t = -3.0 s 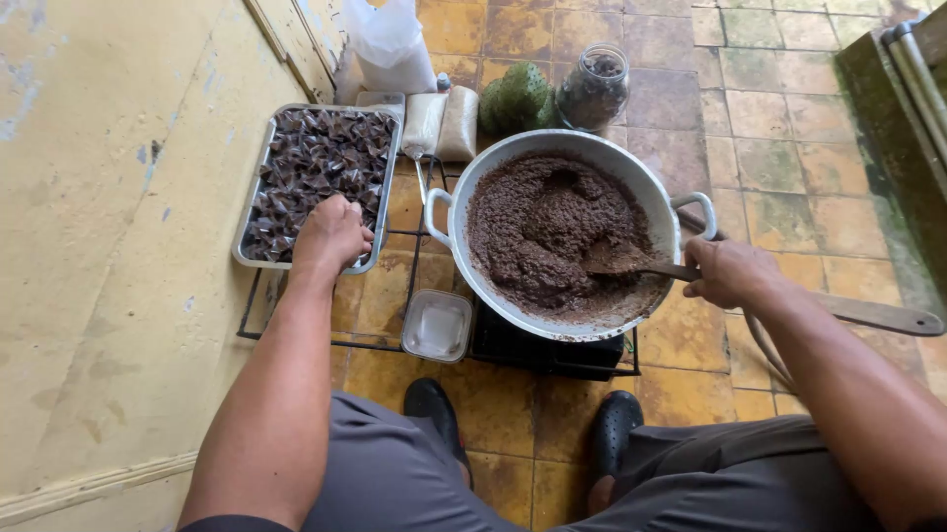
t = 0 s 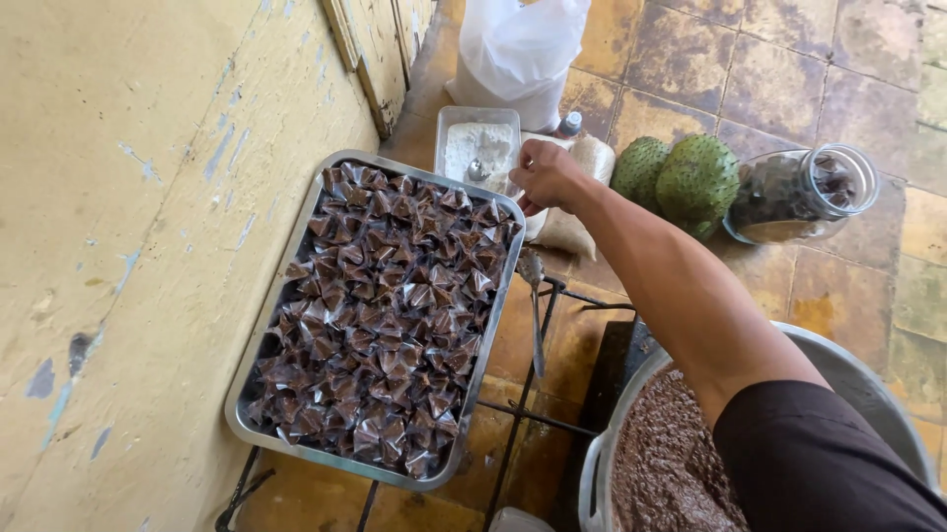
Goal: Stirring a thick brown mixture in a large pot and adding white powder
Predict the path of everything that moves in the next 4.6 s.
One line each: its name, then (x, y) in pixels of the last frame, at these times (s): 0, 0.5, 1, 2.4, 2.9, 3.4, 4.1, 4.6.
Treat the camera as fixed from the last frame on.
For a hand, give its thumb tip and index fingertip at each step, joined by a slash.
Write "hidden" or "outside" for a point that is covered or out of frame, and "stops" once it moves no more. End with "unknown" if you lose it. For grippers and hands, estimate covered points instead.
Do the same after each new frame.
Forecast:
clear plastic tub of white powder: (478, 152) (546, 199) (721, 330) outside outside outside outside outside
small metal powder spoon: (478, 173) (478, 173) (478, 173) (478, 173) (652, 389) (659, 417) (769, 421) (762, 404)
right hand: (513, 172)/(518, 174) (582, 196)/(585, 195) (738, 298)/(749, 315) outside outside outside outside outside/(930, 526)

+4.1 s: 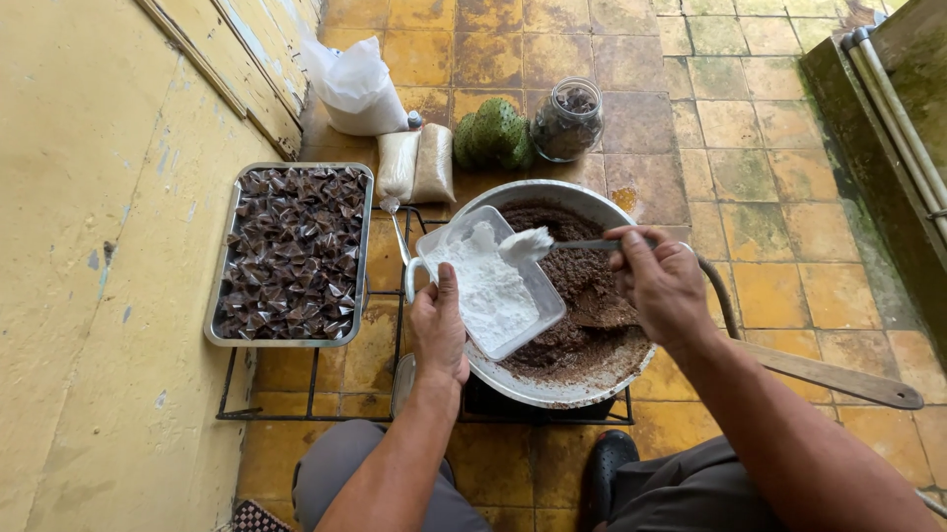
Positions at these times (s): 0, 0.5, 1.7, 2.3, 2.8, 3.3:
clear plastic tub of white powder: (490, 282) (441, 266) (446, 264) (461, 259) (433, 252) (374, 150)
small metal powder spoon: (570, 244) (571, 240) (595, 226) (473, 295) (441, 284) (441, 284)
left hand: (448, 264)/(451, 285) (388, 254)/(399, 276) (392, 251)/(402, 274) (404, 240)/(422, 267) (381, 240)/(405, 258) (328, 256)/(352, 253)
right hand: (633, 235)/(609, 234) (614, 231)/(598, 232) (632, 231)/(618, 229) (494, 342)/(483, 302) (502, 250)/(497, 250) (435, 155)/(449, 181)

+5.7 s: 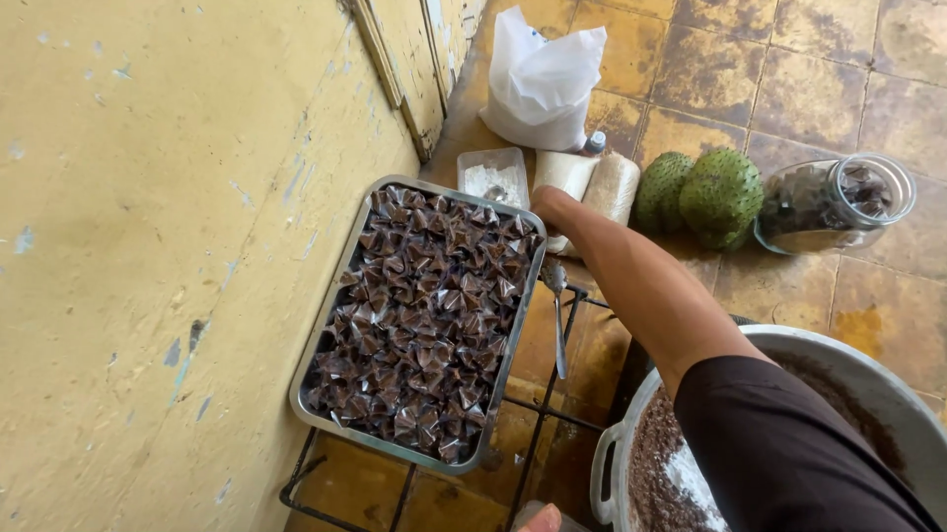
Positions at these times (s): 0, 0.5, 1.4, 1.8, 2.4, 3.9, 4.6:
clear plastic tub of white powder: (493, 182) (509, 231) stops
right hand: (531, 225)/(536, 222) (595, 233)/(596, 229) outside outside outside outside outside

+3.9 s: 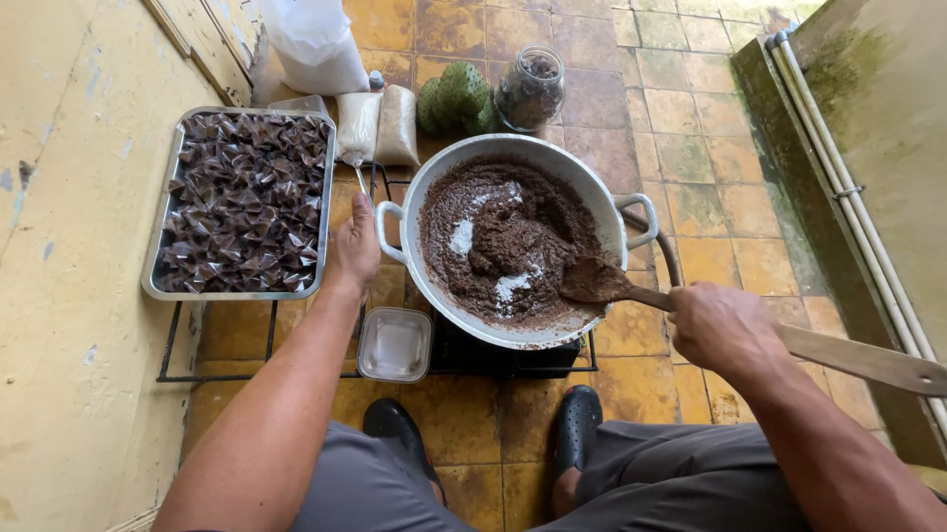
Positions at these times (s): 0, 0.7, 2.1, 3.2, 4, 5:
long wooden stirring paddle: (755, 328) (690, 280) (690, 242) (723, 240) (678, 257) (745, 263)
left hand: (357, 194)/(376, 240) (364, 192)/(387, 235) (354, 185)/(385, 223) (349, 185)/(390, 230) (350, 187)/(380, 224) (348, 190)/(387, 227)
right hand: (674, 309)/(688, 323) (635, 274)/(630, 259) (646, 239)/(637, 227) (673, 224)/(662, 211) (630, 262)/(622, 243) (715, 258)/(698, 246)

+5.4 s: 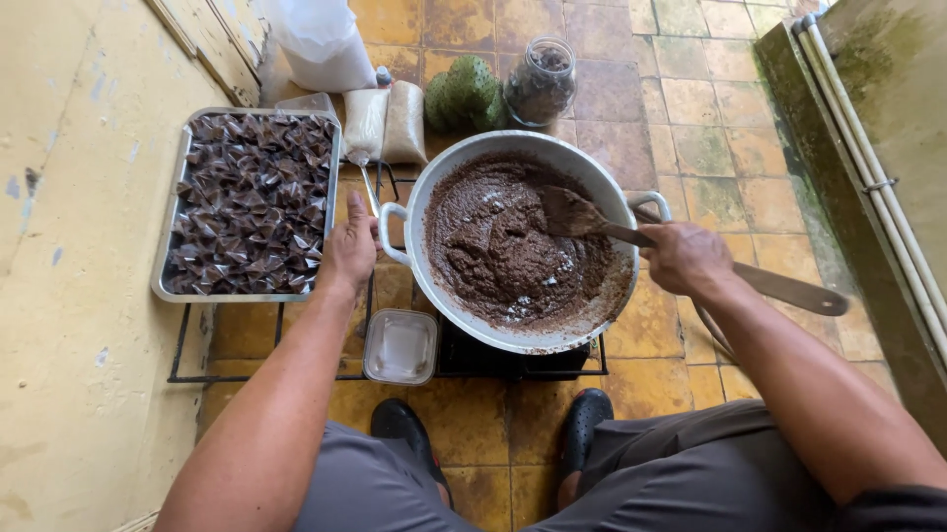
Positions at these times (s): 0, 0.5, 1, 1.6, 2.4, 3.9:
long wooden stirring paddle: (692, 254) (661, 240) (687, 223) (653, 226) (705, 248) (684, 244)
right hand: (648, 256)/(643, 241) (625, 244)/(616, 226) (648, 224)/(640, 207) (618, 230)/(605, 215) (659, 253)/(651, 242) (644, 248)/(635, 235)

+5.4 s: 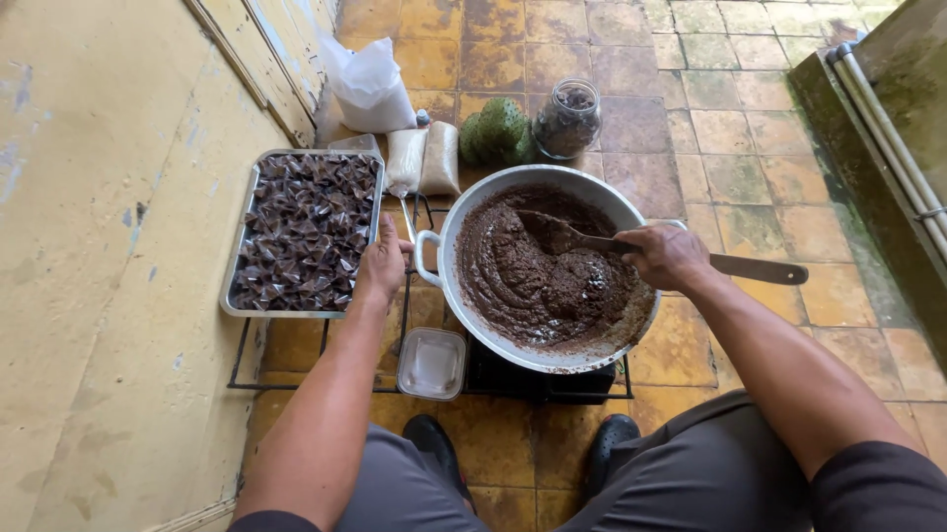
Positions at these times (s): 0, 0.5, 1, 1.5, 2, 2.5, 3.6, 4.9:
long wooden stirring paddle: (663, 254) (672, 250) (687, 242) (664, 246) (751, 263) (684, 280) (711, 250) (776, 282)
left hand: (383, 213)/(418, 251) (385, 217)/(418, 247) (365, 240)/(401, 256) (348, 266)/(390, 275) (377, 247)/(407, 273) (375, 245)/(409, 257) (370, 246)/(412, 254) (366, 248)/(415, 254)
right hand: (626, 257)/(617, 238) (636, 253)/(619, 245) (652, 248)/(644, 241) (635, 253)/(618, 243) (708, 249)/(685, 238) (635, 285)/(628, 266) (671, 251)/(657, 240) (725, 277)/(725, 281)

